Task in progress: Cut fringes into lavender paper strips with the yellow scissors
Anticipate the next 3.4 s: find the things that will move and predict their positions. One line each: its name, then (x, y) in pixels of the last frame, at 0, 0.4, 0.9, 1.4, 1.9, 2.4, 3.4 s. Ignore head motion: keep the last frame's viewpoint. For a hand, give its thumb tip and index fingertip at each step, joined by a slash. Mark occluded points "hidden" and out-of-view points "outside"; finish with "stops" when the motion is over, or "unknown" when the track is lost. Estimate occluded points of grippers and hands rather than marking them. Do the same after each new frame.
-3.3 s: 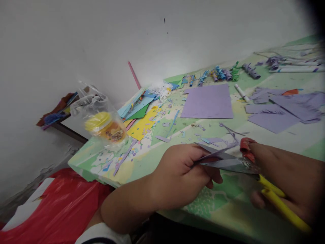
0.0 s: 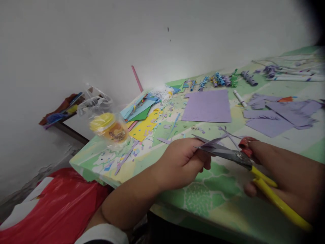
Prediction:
fringed lavender paper strip: (211, 144) (209, 145) (212, 141) (212, 140) (218, 146) (218, 148) (221, 151)
left hand: (206, 155)/(207, 173) (222, 155)/(212, 168) (218, 155)/(217, 163) (208, 153)/(209, 167) (209, 156)/(210, 171) (210, 157)/(211, 174) (209, 162)/(209, 179)
right hand: (238, 179)/(237, 155) (237, 176)/(241, 158) (239, 176)/(238, 157) (239, 177)/(232, 148) (237, 180)/(232, 148) (238, 183)/(230, 151) (238, 188)/(229, 154)

